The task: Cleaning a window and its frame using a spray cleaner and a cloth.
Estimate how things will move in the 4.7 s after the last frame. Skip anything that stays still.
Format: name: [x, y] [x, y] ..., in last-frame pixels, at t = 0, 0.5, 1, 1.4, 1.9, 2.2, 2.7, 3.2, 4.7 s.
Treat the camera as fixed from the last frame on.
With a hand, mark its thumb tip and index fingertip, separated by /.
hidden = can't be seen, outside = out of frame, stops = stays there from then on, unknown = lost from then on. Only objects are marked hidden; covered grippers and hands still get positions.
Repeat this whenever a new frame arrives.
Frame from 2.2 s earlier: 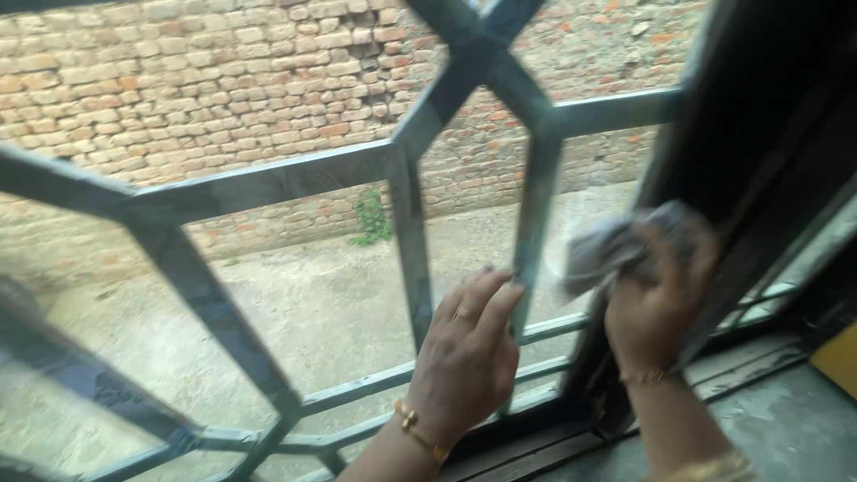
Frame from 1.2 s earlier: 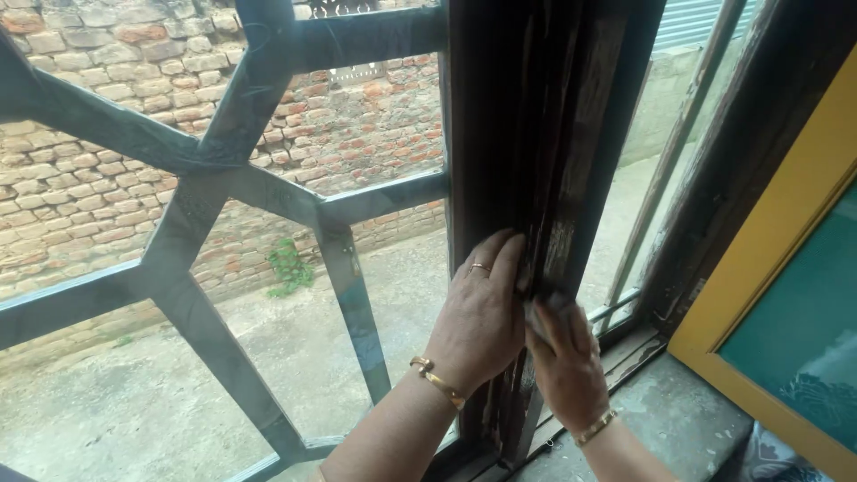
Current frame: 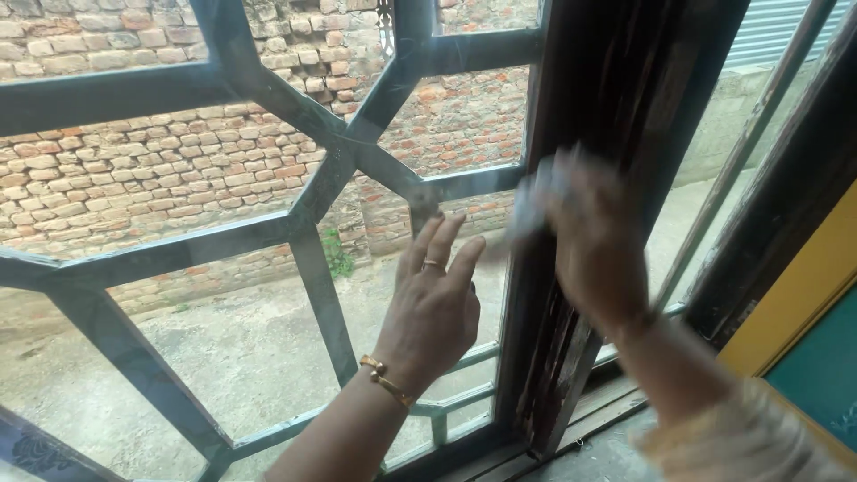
grey cleaning cloth: [546, 194] [475, 307] [492, 209] [496, 370] [506, 427] [462, 448] [481, 275] [512, 272] [515, 201]
left hand: [462, 293]/[478, 243] [407, 282]/[424, 224] [397, 294]/[412, 246] [405, 367]/[412, 311] [414, 441]/[417, 393] [415, 459]/[415, 405] [383, 416]/[374, 357] [387, 398]/[378, 339] [292, 368]/[264, 294]
right hand: [561, 206]/[538, 189] [496, 314]/[494, 284] [508, 224]/[507, 183] [498, 376]/[512, 348] [489, 434]/[510, 422] [441, 465]/[457, 450] [469, 269]/[495, 239] [526, 271]/[513, 259] [494, 231]/[509, 210]

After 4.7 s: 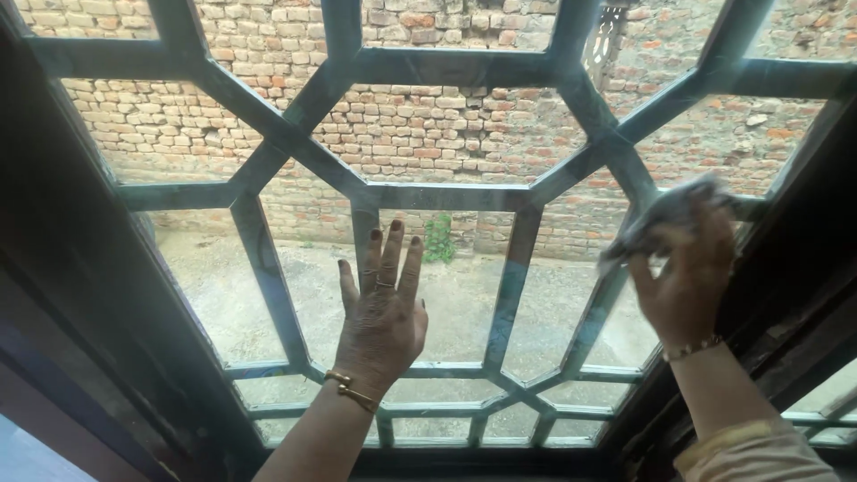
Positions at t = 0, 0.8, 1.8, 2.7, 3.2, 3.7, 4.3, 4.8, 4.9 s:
grey cleaning cloth: [663, 221] [638, 144] hidden [323, 415] [389, 334] [442, 273] [511, 277] [539, 294] [534, 347]
left hand: [416, 304]/[416, 239] [399, 316]/[409, 258] [322, 341]/[319, 279] [281, 462]/[284, 438] [370, 423]/[356, 377] [408, 391]/[376, 340] [445, 388]/[429, 332] [495, 389]/[491, 335] [492, 393]/[493, 339]
right hand: [630, 245]/[654, 228] [603, 171]/[615, 155] [191, 38]/[200, 53] [315, 454]/[306, 441] [392, 358]/[384, 364] [418, 311]/[406, 290] [527, 297]/[521, 307] [520, 319]/[503, 305] [527, 377]/[512, 376]

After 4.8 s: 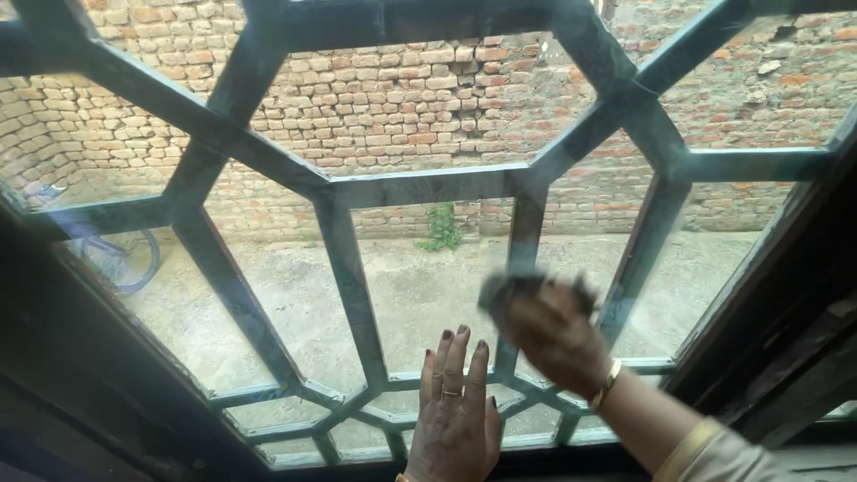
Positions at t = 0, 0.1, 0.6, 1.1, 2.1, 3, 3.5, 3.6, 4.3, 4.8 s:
grey cleaning cloth: [529, 295] [530, 349] [672, 123] [601, 117] [687, 10] [167, 233] [392, 225] [453, 215] [658, 273] [405, 307]
left hand: [489, 403]/[479, 347] [487, 406]/[482, 350] [502, 367]/[503, 309] [468, 309]/[468, 240] [456, 338]/[472, 273] [404, 377]/[376, 326] [407, 397]/[391, 336] [423, 393]/[409, 333] [459, 409]/[450, 347] [376, 447]/[347, 386]
right hand: [511, 323]/[492, 311] [525, 383]/[509, 383] [670, 168]/[657, 169] [543, 173]/[538, 169] [643, 58]/[635, 14] [155, 305]/[106, 278] [389, 266]/[353, 258] [446, 254]/[414, 242] [617, 310]/[647, 265] [385, 356]/[353, 319]

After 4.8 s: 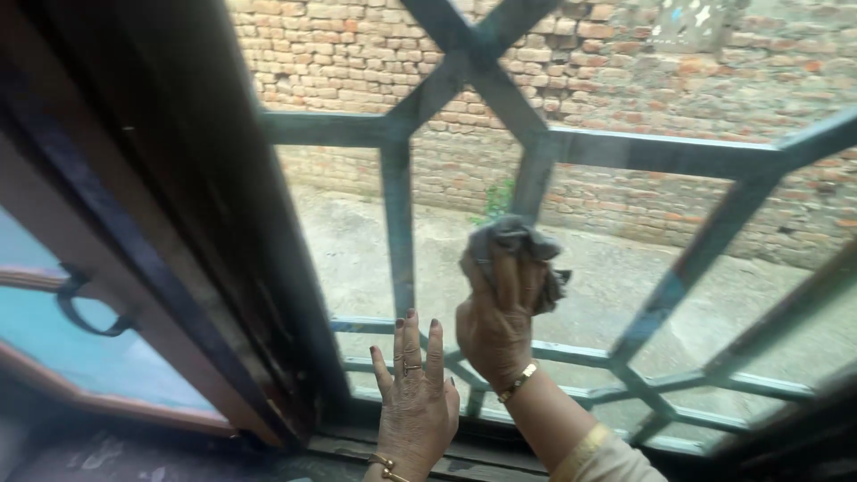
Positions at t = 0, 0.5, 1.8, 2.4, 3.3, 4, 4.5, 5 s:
grey cleaning cloth: [513, 254] [336, 288] [687, 376] [512, 360] outside outside outside outside
left hand: [449, 384]/[436, 320] [380, 410]/[358, 357] [520, 431]/[514, 373] [457, 441]/[441, 384] outside outside outside outside
right hand: [480, 299]/[463, 254] [330, 343]/[308, 315] [643, 395]/[688, 364] [480, 397]/[485, 352] outside outside outside outside

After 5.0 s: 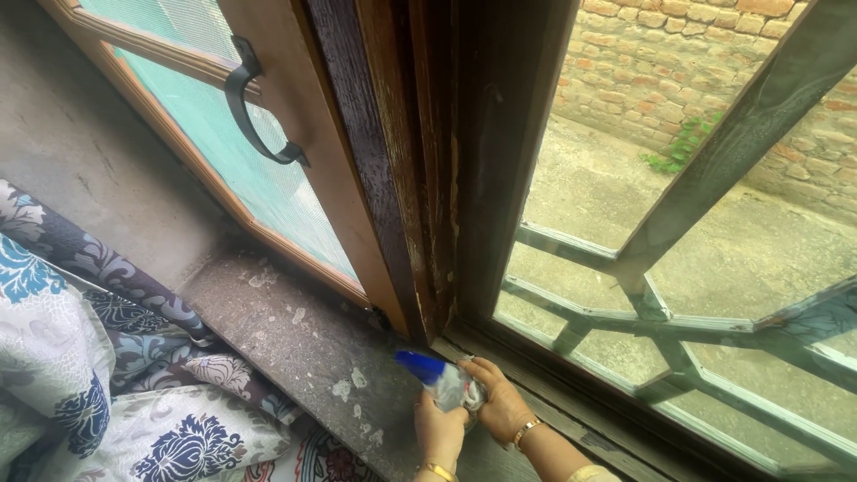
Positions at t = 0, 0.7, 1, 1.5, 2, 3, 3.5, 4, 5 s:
grey cleaning cloth: [473, 388] [608, 478] outside outside hidden hidden hidden hidden hidden
clear spray bottle with blue nozzle: [445, 383] [608, 441] outside outside hidden hidden hidden hidden hidden
left hand: [463, 411]/[442, 387] [589, 448]/[605, 421] outside outside unknown
right hand: [471, 407]/[457, 363] [587, 470]/[606, 422] outside outside unknown

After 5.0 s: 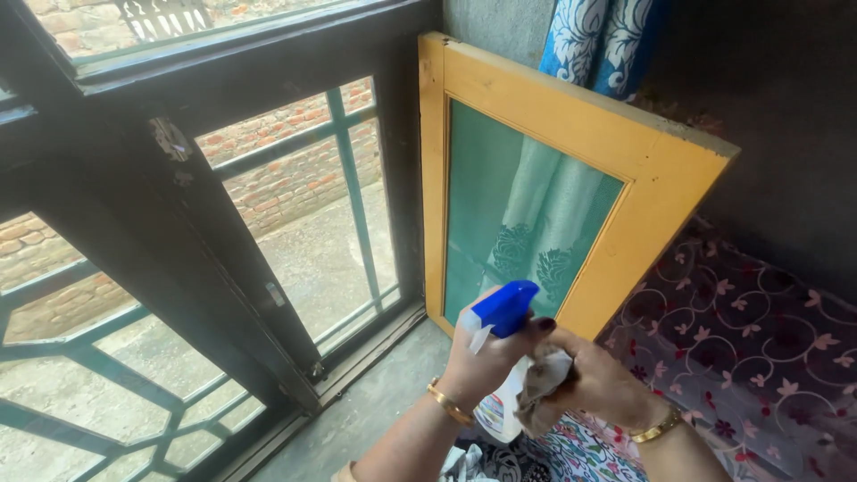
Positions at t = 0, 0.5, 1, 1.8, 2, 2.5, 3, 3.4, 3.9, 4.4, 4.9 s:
grey cleaning cloth: [542, 384] [512, 353] [504, 328] [601, 287] [604, 278] [617, 267] [618, 262] [593, 221] [583, 182] [477, 101] [522, 116]
clear spray bottle with blue nozzle: [501, 361] [516, 297] [482, 287] [537, 232] [512, 223] [503, 215] [459, 194] [468, 203] [477, 212] [438, 202] [447, 201]
left hand: [548, 321]/[532, 297] [525, 296]/[502, 260] [515, 260]/[485, 231] [575, 202]/[558, 192] [548, 193]/[528, 192] [532, 173]/[513, 168] [484, 148]/[467, 146] [510, 182]/[493, 172] [515, 189]/[503, 177] [471, 176]/[459, 165] [477, 177]/[465, 162]
right hand: [536, 395]/[520, 333] [486, 327]/[498, 304] [482, 325]/[505, 296] [591, 282]/[600, 252] [596, 273]/[608, 241] [608, 259]/[619, 230] [608, 258]/[620, 227] [582, 225]/[602, 189] [584, 172]/[600, 127] [470, 114]/[467, 101] [521, 131]/[512, 99]

